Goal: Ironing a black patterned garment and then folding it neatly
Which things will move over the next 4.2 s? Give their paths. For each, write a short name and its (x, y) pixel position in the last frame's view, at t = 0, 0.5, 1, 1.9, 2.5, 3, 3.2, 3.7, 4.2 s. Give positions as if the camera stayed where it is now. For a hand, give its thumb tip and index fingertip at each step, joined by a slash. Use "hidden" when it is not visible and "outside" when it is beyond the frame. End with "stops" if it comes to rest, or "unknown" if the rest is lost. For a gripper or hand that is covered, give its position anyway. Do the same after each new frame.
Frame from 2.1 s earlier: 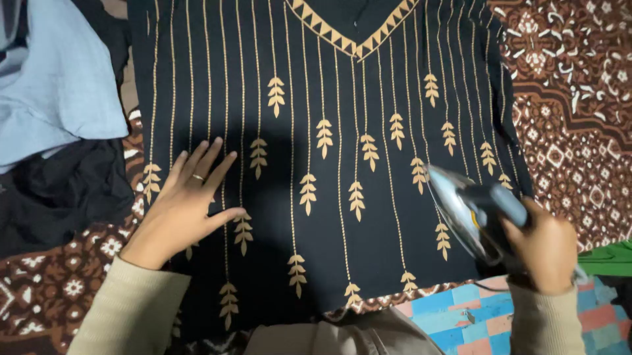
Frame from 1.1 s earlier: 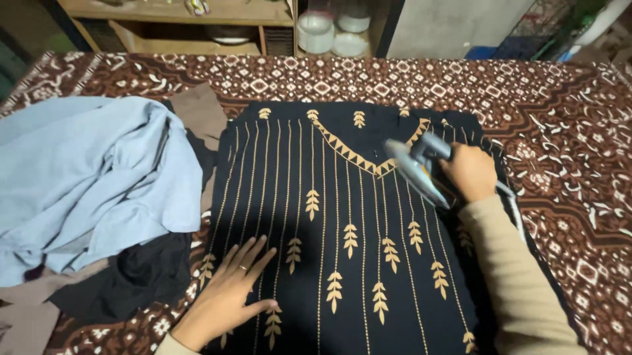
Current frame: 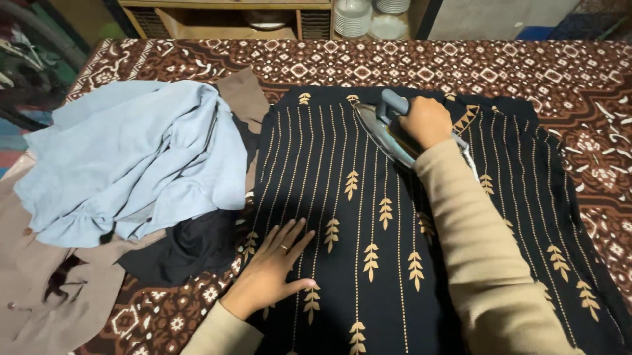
grey and blue clothes iron: (389, 128) (334, 183) (336, 216) (331, 243) (332, 150) (331, 274) outside (338, 291) (332, 337)
left hand: (315, 286)/(310, 230) (289, 251)/(269, 209) (280, 246)/(255, 211) (261, 238)/(255, 210) (262, 237)/(254, 207) (262, 236)/(269, 210) (263, 236)/(268, 211) (295, 246)/(301, 222) (303, 256)/(304, 222)
right hand: (403, 118)/(410, 112) (350, 171)/(353, 159) (352, 207)/(349, 198) (352, 237)/(353, 227) (351, 138)/(355, 128) (348, 272)/(352, 258) outside/(345, 353) (366, 290)/(359, 269) (375, 352)/(354, 330)

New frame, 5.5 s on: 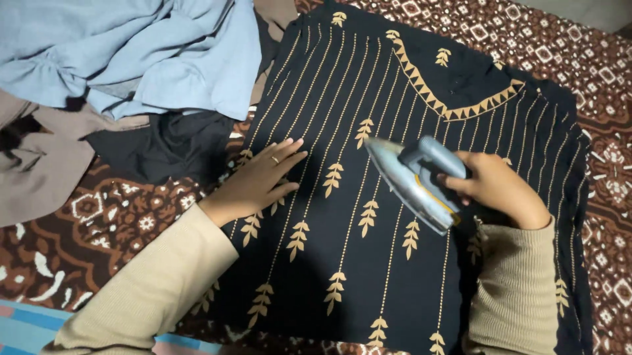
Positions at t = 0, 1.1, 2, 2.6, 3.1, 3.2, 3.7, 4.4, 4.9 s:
grey and blue clothes iron: (420, 180) (501, 187) (522, 127) (472, 339) (509, 197) (532, 164) (522, 222) (507, 145) (481, 159)
left hand: (298, 187)/(304, 151) (299, 186)/(308, 151) (303, 188)/(312, 153) (304, 186)/(313, 151) (308, 184)/(318, 150) (309, 185)/(318, 150) (304, 184)/(314, 149) (303, 189)/(313, 151) (301, 190)/(311, 153)
right hand: (439, 181)/(443, 175) (529, 197)/(531, 192) (545, 123)/(563, 120) outside/(497, 353) (543, 207)/(559, 196) (573, 171)/(584, 170) (554, 232)/(570, 239) (550, 137)/(553, 145) (519, 152)/(522, 160)

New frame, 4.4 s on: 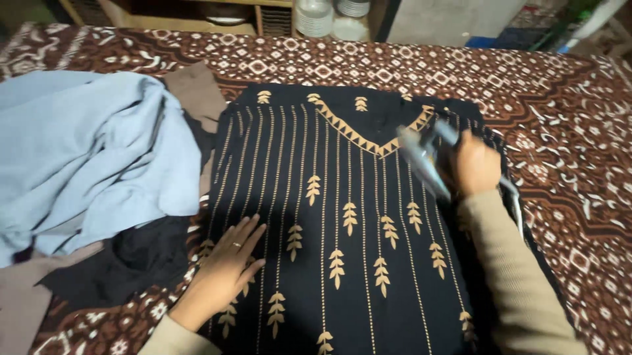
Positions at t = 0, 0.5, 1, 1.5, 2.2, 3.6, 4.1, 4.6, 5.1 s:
grey and blue clothes iron: (431, 158) (415, 176) (411, 131) (454, 257) (442, 134) (417, 238) (378, 281) (378, 350) (483, 296)
left hand: (262, 261)/(261, 223) (261, 264)/(260, 226) (263, 257)/(261, 220) (264, 254)/(263, 218) (267, 250)/(265, 215) stops
right hand: (459, 142)/(464, 148) (441, 162)/(447, 167) (438, 109)/(439, 119) (478, 254)/(495, 255) (470, 121)/(473, 126) (443, 239)/(434, 231) (414, 284)/(407, 265) outside/(394, 346) (515, 303)/(513, 282)

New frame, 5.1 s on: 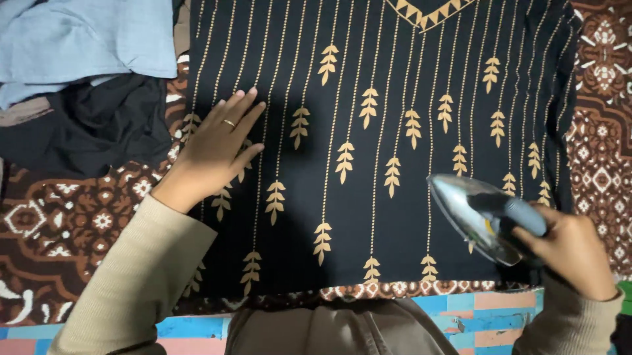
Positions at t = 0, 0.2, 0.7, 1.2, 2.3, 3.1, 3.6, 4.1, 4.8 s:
grey and blue clothes iron: (484, 219) (437, 255) (543, 208) (461, 160) (536, 63) (524, 204) (531, 37) (523, 173) (486, 131)
left hand: (261, 146)/(260, 104) (262, 147)/(261, 104) (264, 144)/(265, 101) (261, 143)/(260, 99) (258, 133)/(261, 88) (259, 133)/(261, 87) (261, 132)/(263, 89) (257, 130)/(258, 89) (254, 132)/(258, 88)
right hand: (515, 231)/(522, 212) (472, 282)/(467, 254) (566, 210)/(580, 209) (487, 160)/(507, 146) (573, 58)/(586, 63) (551, 211)/(570, 215) (565, 35)/(578, 36) (553, 177)/(569, 186) (517, 133)/(538, 121)

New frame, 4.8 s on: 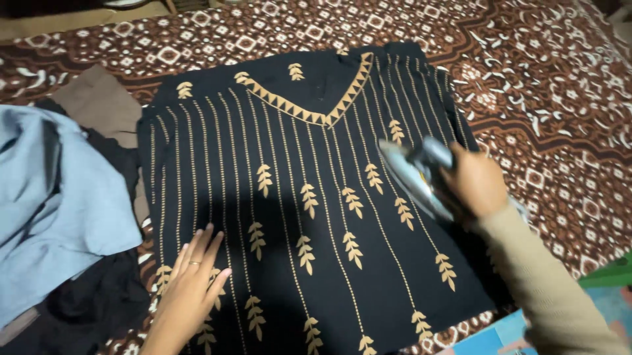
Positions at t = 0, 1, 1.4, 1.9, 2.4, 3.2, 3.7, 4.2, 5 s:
grey and blue clothes iron: (420, 177) (406, 235) (382, 111) (395, 97) (436, 196) (577, 143) (546, 151) hidden hidden
left hand: (228, 270)/(218, 233) (226, 272)/(215, 236) (226, 275)/(214, 237) (226, 274)/(212, 237) (222, 278)/(210, 241) (195, 314)/(172, 278) (198, 340)/(161, 315) outside/(150, 348) outside
right hand: (442, 170)/(452, 155) (435, 233)/(431, 207) (401, 98)/(410, 86) (413, 84)/(422, 83) (455, 185)/(464, 179) (605, 151)/(616, 148) (592, 155)/(587, 152) (486, 166)/(483, 160) (147, 203)/(153, 191)

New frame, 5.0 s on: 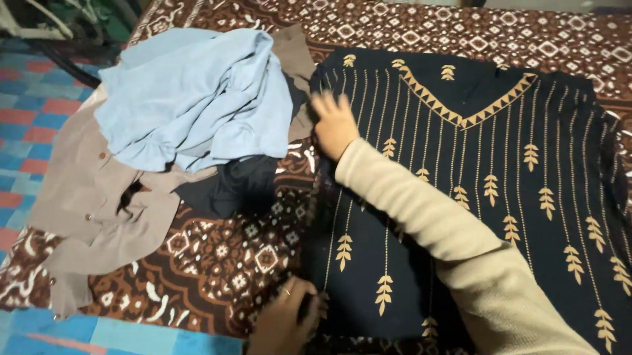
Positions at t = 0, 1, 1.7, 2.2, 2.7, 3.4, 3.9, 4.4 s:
grey and blue clothes iron: hidden outside outside outside outside outside outside (600, 208)
black garment with gold leaf pattern: (449, 192) (477, 199) (491, 201) (486, 197) (494, 201) (499, 208) stops
left hand: (316, 304)/(312, 290) (451, 332)/(456, 323) (488, 346)/(505, 345) unknown
right hand: (317, 133)/(323, 127) (384, 79)/(376, 47) (482, 93)/(480, 63) (506, 78)/(516, 44) (486, 90)/(510, 64) (491, 227)/(504, 223) outside unknown

